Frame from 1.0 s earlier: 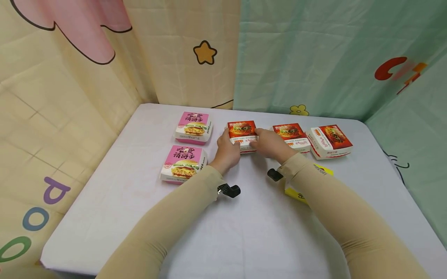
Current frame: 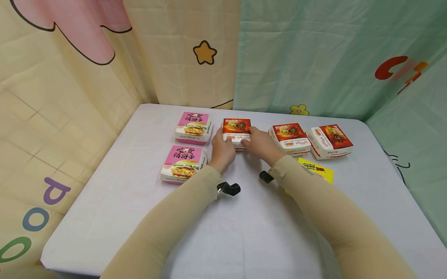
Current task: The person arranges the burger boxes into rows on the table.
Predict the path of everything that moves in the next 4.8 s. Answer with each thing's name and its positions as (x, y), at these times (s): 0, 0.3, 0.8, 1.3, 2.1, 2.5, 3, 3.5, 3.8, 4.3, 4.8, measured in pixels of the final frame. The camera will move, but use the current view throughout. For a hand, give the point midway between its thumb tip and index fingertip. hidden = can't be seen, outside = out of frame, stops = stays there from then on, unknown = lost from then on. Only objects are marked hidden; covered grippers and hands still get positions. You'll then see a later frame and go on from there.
left hand: (224, 132) (222, 130) (222, 130) (222, 130) (221, 130) (222, 130) (222, 129) (221, 131) (222, 130) (234, 132) (255, 143)
right hand: (245, 135) (243, 134) (243, 134) (244, 134) (244, 134) (244, 133) (244, 133) (246, 134) (248, 133) (251, 133) (263, 139)

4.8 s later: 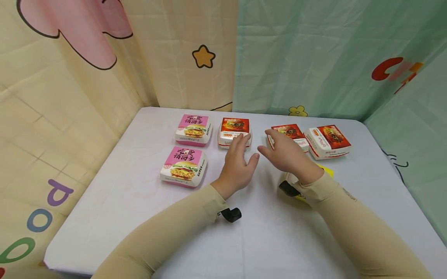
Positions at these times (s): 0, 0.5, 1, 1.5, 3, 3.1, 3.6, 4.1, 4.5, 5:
yellow burger box: (307, 182) (307, 182) (307, 182) (307, 182) (297, 178) (295, 178) (288, 178) stops
left hand: (253, 144) (268, 154) (277, 160) (281, 164) (287, 174) (285, 173) (278, 171) (275, 171) (272, 171) unknown
right hand: (261, 139) (276, 141) (290, 145) (298, 146) (298, 167) (296, 167) (292, 167) (288, 167) stops

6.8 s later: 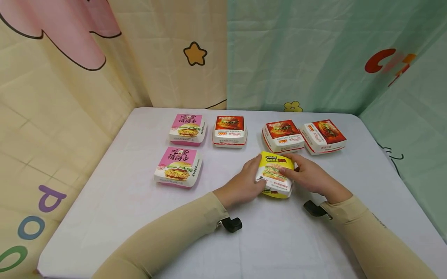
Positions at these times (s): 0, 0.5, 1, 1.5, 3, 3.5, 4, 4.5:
yellow burger box: (275, 174) (267, 167) (251, 166) (241, 165) stops
left hand: (263, 166) (255, 160) (238, 159) (228, 159) (226, 160) unknown
right hand: (278, 163) (273, 156) (258, 155) (246, 156) unknown

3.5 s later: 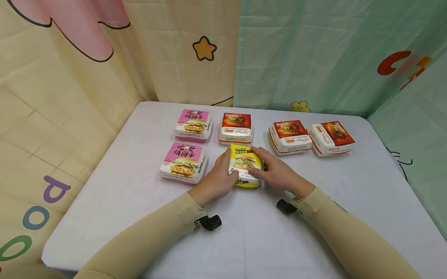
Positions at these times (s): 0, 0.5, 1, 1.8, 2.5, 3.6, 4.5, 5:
yellow burger box: (245, 165) (245, 165) (244, 165) (244, 165) (244, 165) (236, 166) stops

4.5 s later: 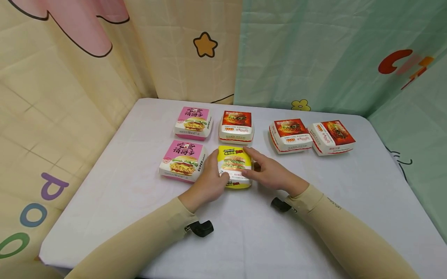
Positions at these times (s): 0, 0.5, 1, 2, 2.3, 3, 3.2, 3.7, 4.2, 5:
red and white burger box: (291, 135) (291, 135) (291, 135) (291, 135) (291, 135) (292, 135) (292, 134) (288, 134) (285, 134) (282, 132)
left hand: (221, 160) (220, 160) (222, 162) (243, 170) (246, 167) (284, 143) (286, 138) (285, 140) (281, 141) (277, 139)
right hand: (240, 160) (241, 158) (241, 160) (262, 152) (270, 148) (301, 131) (301, 131) (296, 134) (294, 135) (290, 134)

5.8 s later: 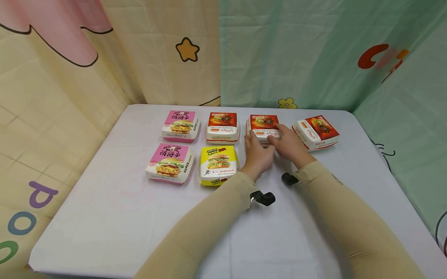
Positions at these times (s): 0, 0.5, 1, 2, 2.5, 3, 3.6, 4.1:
right hand: (272, 130) (271, 129) (271, 130) (272, 129) (278, 129) (306, 119) (316, 127) (315, 133)

